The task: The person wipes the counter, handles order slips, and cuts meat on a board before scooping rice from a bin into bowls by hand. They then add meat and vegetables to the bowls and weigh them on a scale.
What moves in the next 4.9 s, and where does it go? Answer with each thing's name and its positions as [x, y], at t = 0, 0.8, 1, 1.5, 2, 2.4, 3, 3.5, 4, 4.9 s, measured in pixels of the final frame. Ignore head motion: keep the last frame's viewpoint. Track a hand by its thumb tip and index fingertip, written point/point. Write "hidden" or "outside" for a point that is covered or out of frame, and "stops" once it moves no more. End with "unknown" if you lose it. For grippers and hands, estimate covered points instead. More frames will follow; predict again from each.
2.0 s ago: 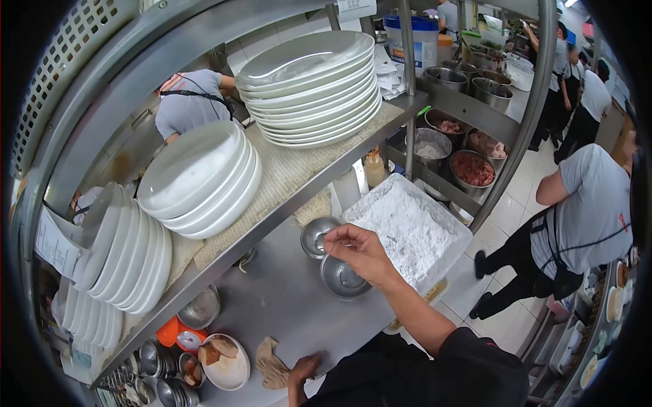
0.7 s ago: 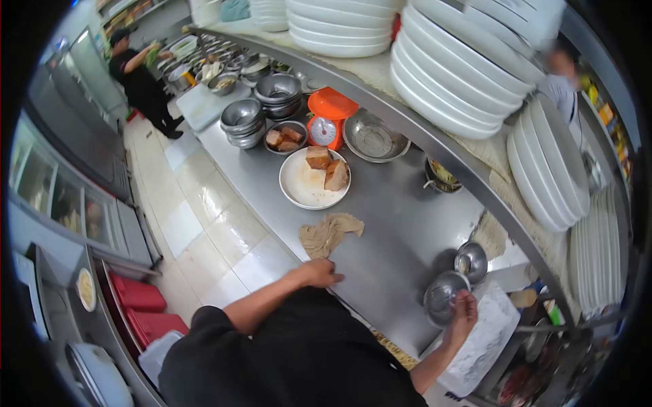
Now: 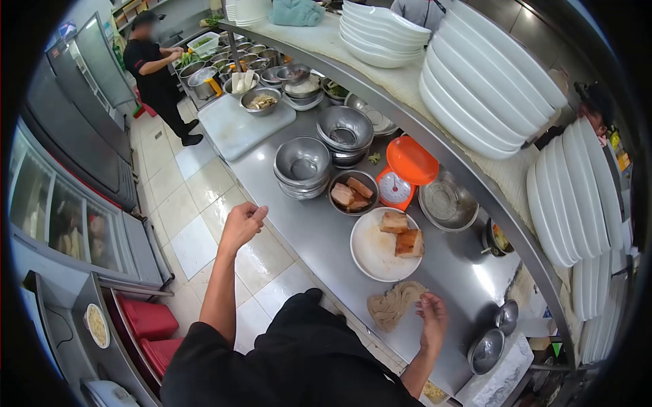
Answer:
steel mixing bowl for rice: [344, 128] [344, 128] [344, 128] [344, 128] [344, 128] [344, 129] [361, 126] [272, 131] [356, 154] [207, 403]
left hand: [267, 205]/[262, 214] [242, 117]/[238, 123] [249, 107]/[248, 114] [237, 102]/[234, 108] [272, 76]/[273, 82] [334, 115]/[330, 116] [344, 114]/[341, 112] [320, 116]/[335, 117] [332, 130]/[337, 126] [216, 403]/[222, 401]
right hand: [424, 296]/[425, 293] [323, 136]/[327, 127] [291, 95]/[295, 89] [302, 88]/[316, 92] [313, 86]/[320, 88] [323, 170]/[330, 174] [286, 272]/[291, 275] [257, 348]/[260, 350] [230, 386]/[230, 387] outside

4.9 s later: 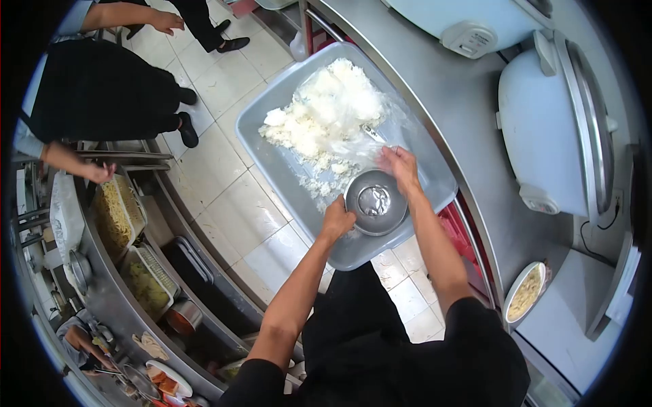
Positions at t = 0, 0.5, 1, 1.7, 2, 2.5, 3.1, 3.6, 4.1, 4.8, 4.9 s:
steel mixing bowl for rice: [375, 201] [378, 184] [378, 184] [356, 209] [303, 220] [270, 186] [320, 176] [281, 198] [294, 200] [236, 389] outside
handful of cooked rice: hidden hidden hidden hidden [299, 128] [338, 143] [320, 170] [289, 197] [298, 197] [242, 382] outside
left hand: [355, 208]/[348, 202] [336, 194]/[328, 199] [322, 235]/[319, 239] [341, 223]/[334, 217] [293, 243]/[291, 236] [266, 209]/[262, 203] [304, 199]/[298, 182] [273, 223]/[276, 214] [295, 229]/[298, 228] [255, 392]/[256, 383] outside
right hand: [384, 146]/[381, 151] [330, 182]/[327, 171] [311, 180]/[295, 175] [311, 155]/[299, 135] [305, 150]/[289, 140] [329, 159]/[326, 139] [318, 184]/[310, 164] [340, 153]/[341, 129] [361, 179]/[362, 170] outside outside

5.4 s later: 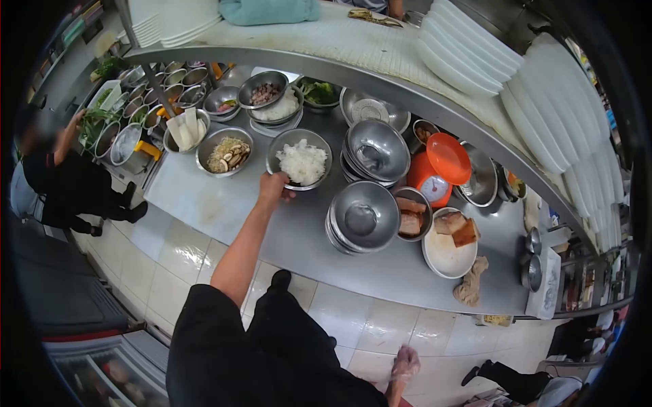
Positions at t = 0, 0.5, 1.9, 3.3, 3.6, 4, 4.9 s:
steel mixing bowl for rice: [300, 160] [368, 123] [453, 149] [312, 137] stops
steel bowl of diced meat: [263, 91] [263, 91] [263, 91] [245, 94] [197, 245] [229, 292] [245, 275]
handful of cooked rice: [302, 162] [367, 125] [453, 149] hidden [315, 139] stops
left hand: [285, 175]/[287, 174] [340, 123]/[342, 130] [438, 135]/[437, 137] [223, 157]/[230, 159] [177, 247]/[174, 248] [226, 302]/[222, 301] [238, 285]/[235, 280]
right hand: [402, 346]/[403, 346] [370, 395]/[368, 394] [398, 383]/[396, 383] [278, 100]/[279, 111] [228, 236]/[241, 241] [290, 258]/[294, 251] [278, 235]/[284, 231]

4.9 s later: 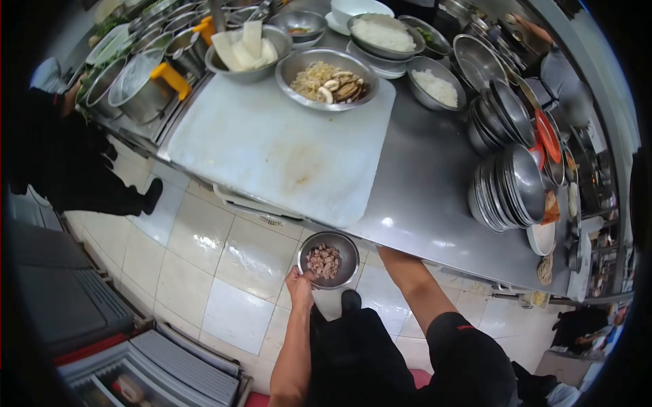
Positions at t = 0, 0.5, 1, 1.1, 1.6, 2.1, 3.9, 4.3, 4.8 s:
steel bowl of diced meat: [328, 259] [328, 286] [377, 135] [384, 96] hidden hidden [368, 24] [382, 14] outside
white square dish: hidden hidden hidden hidden hidden hidden [589, 115] [423, 170] [431, 168]
left hand: [312, 273]/[308, 267] [306, 294]/[306, 289] [313, 156]/[323, 146] [324, 111]/[332, 105] [363, 0]/[365, 7] [357, 20]/[351, 28] [365, 29]/[363, 40] [366, 39]/[368, 42] [348, 30]/[352, 28]
right hand: [358, 203]/[363, 198] [321, 296]/[314, 281] [366, 152]/[349, 132] [375, 95]/[357, 74] [442, 49]/[443, 51] [424, 57]/[422, 67] [619, 145]/[628, 149] [403, 167]/[416, 176] [457, 190]/[464, 196]

